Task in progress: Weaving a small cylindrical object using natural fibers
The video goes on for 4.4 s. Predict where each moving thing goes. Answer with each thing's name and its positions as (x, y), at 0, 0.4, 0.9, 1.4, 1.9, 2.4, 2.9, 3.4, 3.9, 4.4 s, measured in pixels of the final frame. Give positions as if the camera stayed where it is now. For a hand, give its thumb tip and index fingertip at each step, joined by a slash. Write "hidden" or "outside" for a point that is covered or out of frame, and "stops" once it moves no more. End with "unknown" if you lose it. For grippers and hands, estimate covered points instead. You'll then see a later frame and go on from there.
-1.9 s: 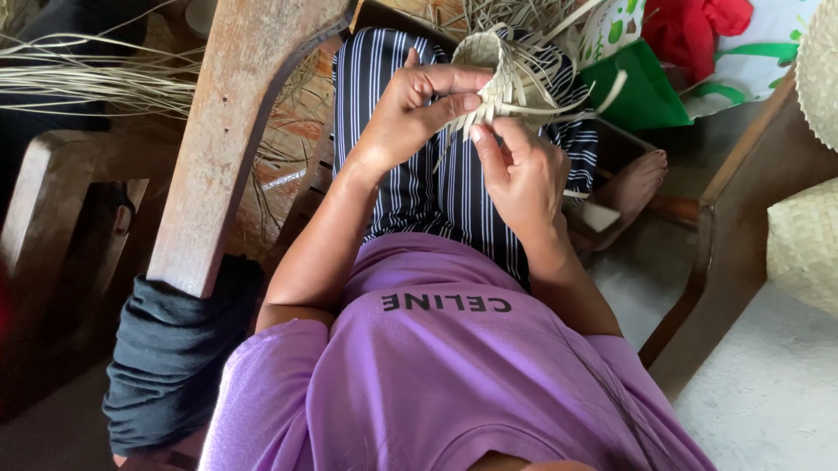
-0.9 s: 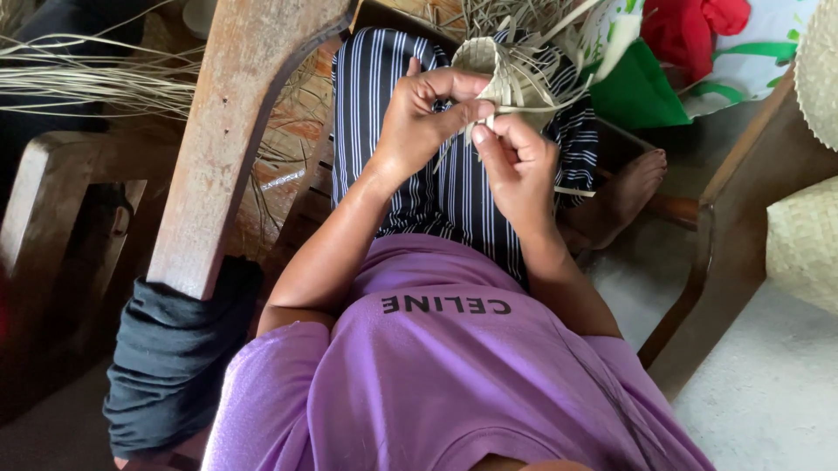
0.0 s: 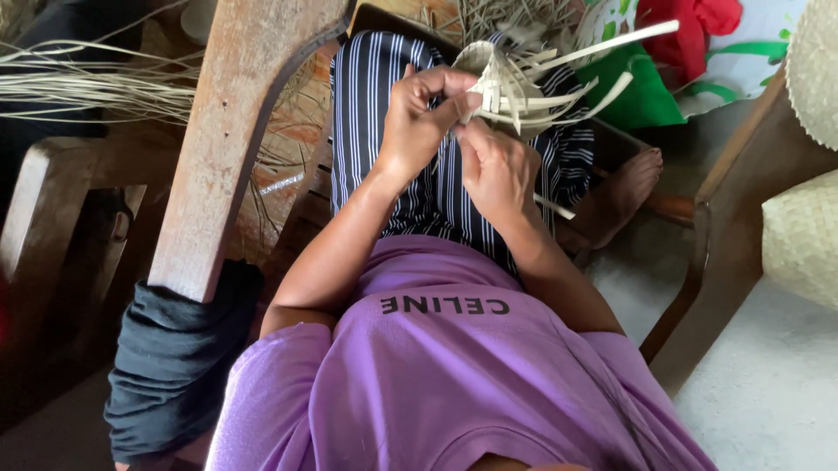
small woven straw cylinder with loose strands: (500, 88) (495, 92) (492, 93) (488, 97) (486, 102) (485, 102) (498, 101) (497, 94) (501, 91) (506, 87)
left hand: (476, 94)/(480, 93) (484, 115)/(476, 101) (489, 112)/(471, 117) (490, 127)/(491, 107) (481, 122)/(473, 129) (469, 126)/(468, 100) (478, 125)/(491, 104) (485, 112)/(487, 115) (483, 102)/(482, 113) (482, 97)/(479, 111)
right hand: (464, 129)/(463, 137) (540, 95)/(545, 88) (515, 104)/(524, 112) (504, 109)/(521, 113) (506, 109)/(514, 117) (543, 131)/(538, 132) (467, 155)/(487, 155) (476, 139)/(479, 148) (469, 136)/(475, 144) (473, 144)/(482, 149)

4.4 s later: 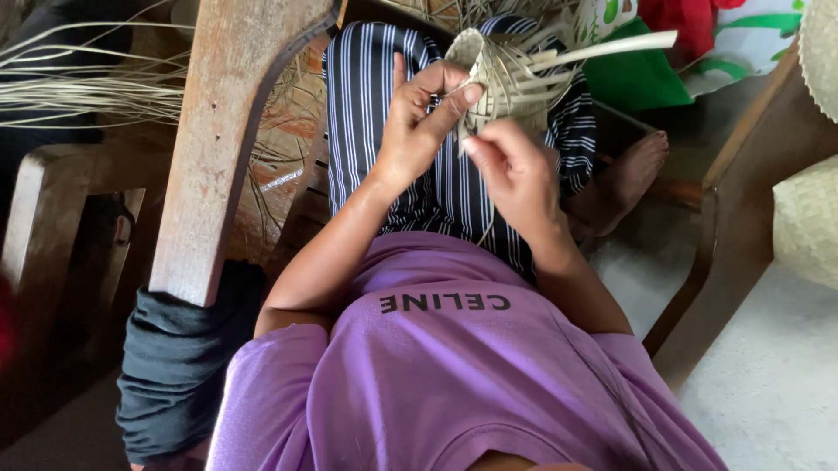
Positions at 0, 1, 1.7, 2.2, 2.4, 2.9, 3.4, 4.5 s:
small woven straw cylinder with loose strands: (499, 81) (500, 97) (507, 105) (504, 100) (496, 90) (487, 75) (491, 72) (491, 70)
left hand: (474, 93)/(472, 107) (490, 126)/(494, 118) (499, 140)/(504, 117) (483, 131)/(491, 115) (487, 126)/(485, 119) (476, 92)/(476, 96) (471, 85)/(472, 95) (473, 85)/(473, 69)
right hand: (468, 141)/(477, 147) (496, 134)/(511, 132) (508, 135)/(519, 150) (487, 154)/(504, 168) (478, 145)/(490, 160) (471, 130)/(484, 148) (468, 128)/(471, 134) (469, 134)/(474, 152)

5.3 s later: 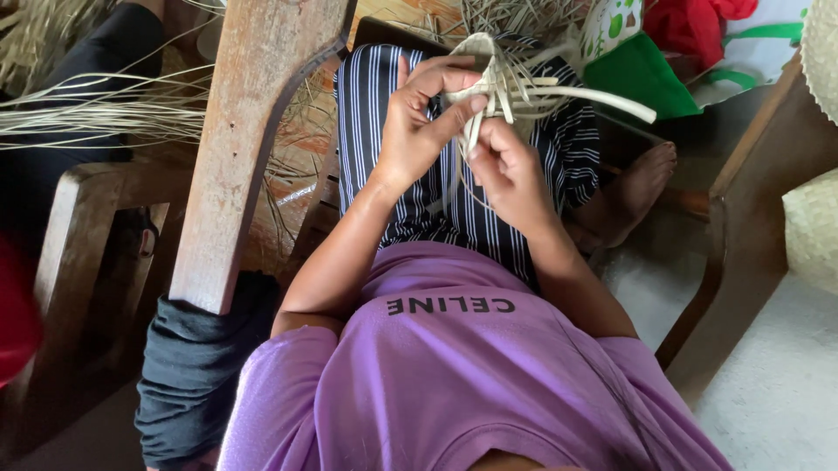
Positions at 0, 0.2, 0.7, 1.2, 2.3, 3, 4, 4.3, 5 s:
small woven straw cylinder with loose strands: (491, 82) (495, 85) (495, 95) (491, 99) (482, 119) (494, 118) (490, 132) (492, 131) (498, 142)
left hand: (482, 103)/(481, 88) (485, 105)/(482, 99) (478, 99)/(480, 100) (470, 100)/(470, 108) (449, 136)/(448, 137) (471, 135)/(465, 134) (480, 144)/(479, 133) (484, 146)/(482, 131) (492, 150)/(492, 153)
right hand: (471, 148)/(473, 156) (482, 138)/(476, 152) (470, 142)/(477, 161) (467, 149)/(474, 158) (583, 179)/(569, 180) (511, 124)/(536, 115) (520, 129)/(533, 135) (515, 126)/(526, 117) (520, 129)/(530, 136)

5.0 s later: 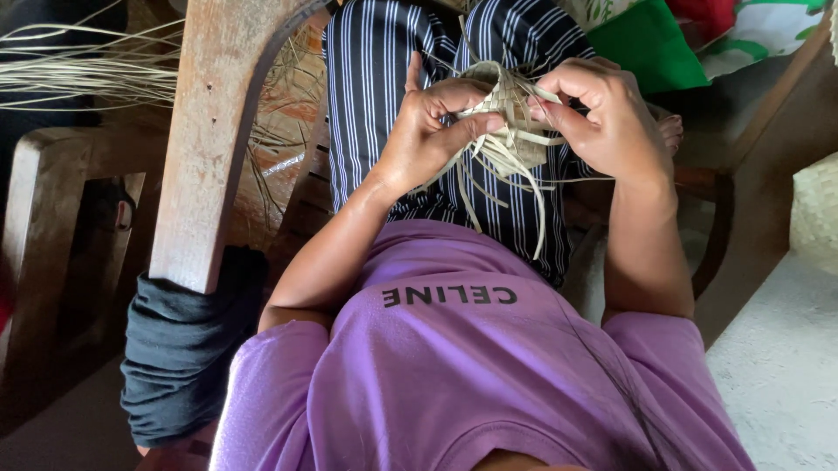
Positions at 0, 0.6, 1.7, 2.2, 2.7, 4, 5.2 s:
small woven straw cylinder with loose strands: (507, 115) (524, 97) (508, 84) (506, 93) (508, 97) (509, 36) (509, 34)
left hand: (502, 124)/(501, 128) (490, 112)/(510, 83) (475, 100)/(492, 71) (489, 104)/(490, 98) (489, 111)/(491, 97) (497, 85)/(500, 46) (486, 54)/(481, 58)
right hand: (531, 101)/(542, 109) (621, 66)/(628, 56) (540, 87)/(558, 97) (535, 90)/(547, 107) (533, 97)/(551, 98) (490, 90)/(492, 104) (478, 94)/(483, 96)

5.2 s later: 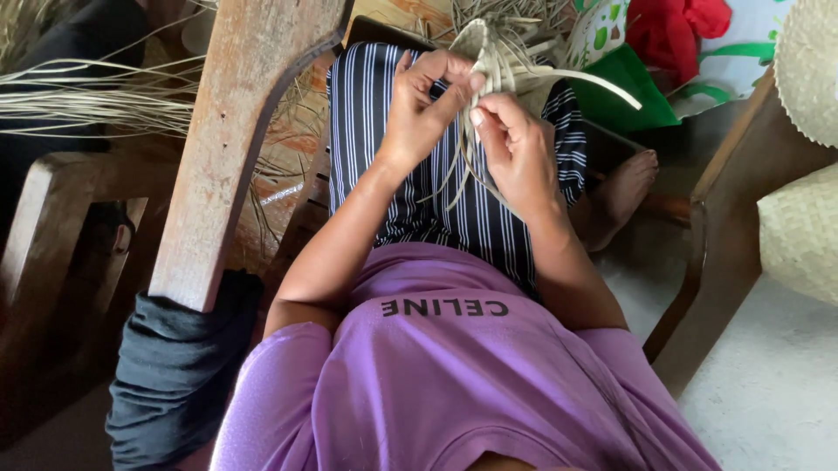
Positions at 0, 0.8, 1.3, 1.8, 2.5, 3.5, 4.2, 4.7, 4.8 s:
small woven straw cylinder with loose strands: (500, 65) (487, 72) (484, 72) (487, 71) (485, 69) (486, 83) (484, 89) (489, 84) (490, 84)
left hand: (480, 82)/(476, 86) (472, 77)/(472, 86) (471, 92)/(476, 79) (484, 84)/(480, 70) (465, 64)/(460, 76) (462, 94)/(458, 111) (451, 82)/(441, 112) (460, 86)/(464, 98) (457, 85)/(465, 90)
right hand: (474, 116)/(478, 118) (462, 120)/(466, 128) (459, 124)/(466, 131) (457, 125)/(472, 142) (439, 131)/(453, 140) (457, 130)/(463, 134) (456, 135)/(458, 147) stops

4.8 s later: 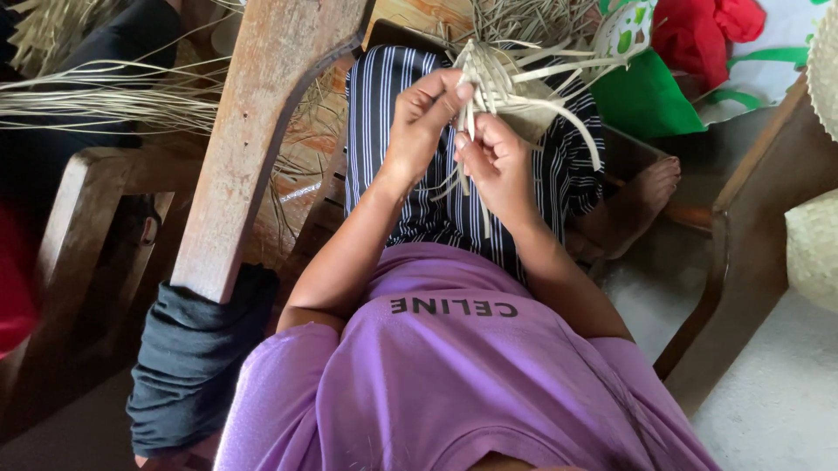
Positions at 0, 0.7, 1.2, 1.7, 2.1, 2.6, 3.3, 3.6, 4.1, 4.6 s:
left hand: (467, 89)/(475, 94) (478, 97)/(484, 94) (479, 96)/(481, 97) (477, 92)/(477, 102) (500, 98)/(489, 104) (469, 50)/(498, 74) (478, 85)/(473, 94) (481, 81)/(478, 98) (505, 90)/(507, 76) (496, 76)/(497, 80)
right hand: (459, 139)/(464, 151) (452, 149)/(466, 140) (469, 136)/(484, 162) (468, 140)/(473, 154) (478, 136)/(481, 158) (482, 124)/(493, 151) (458, 135)/(466, 154) (474, 134)/(484, 154) (495, 119)/(494, 138) (482, 116)/(492, 139)

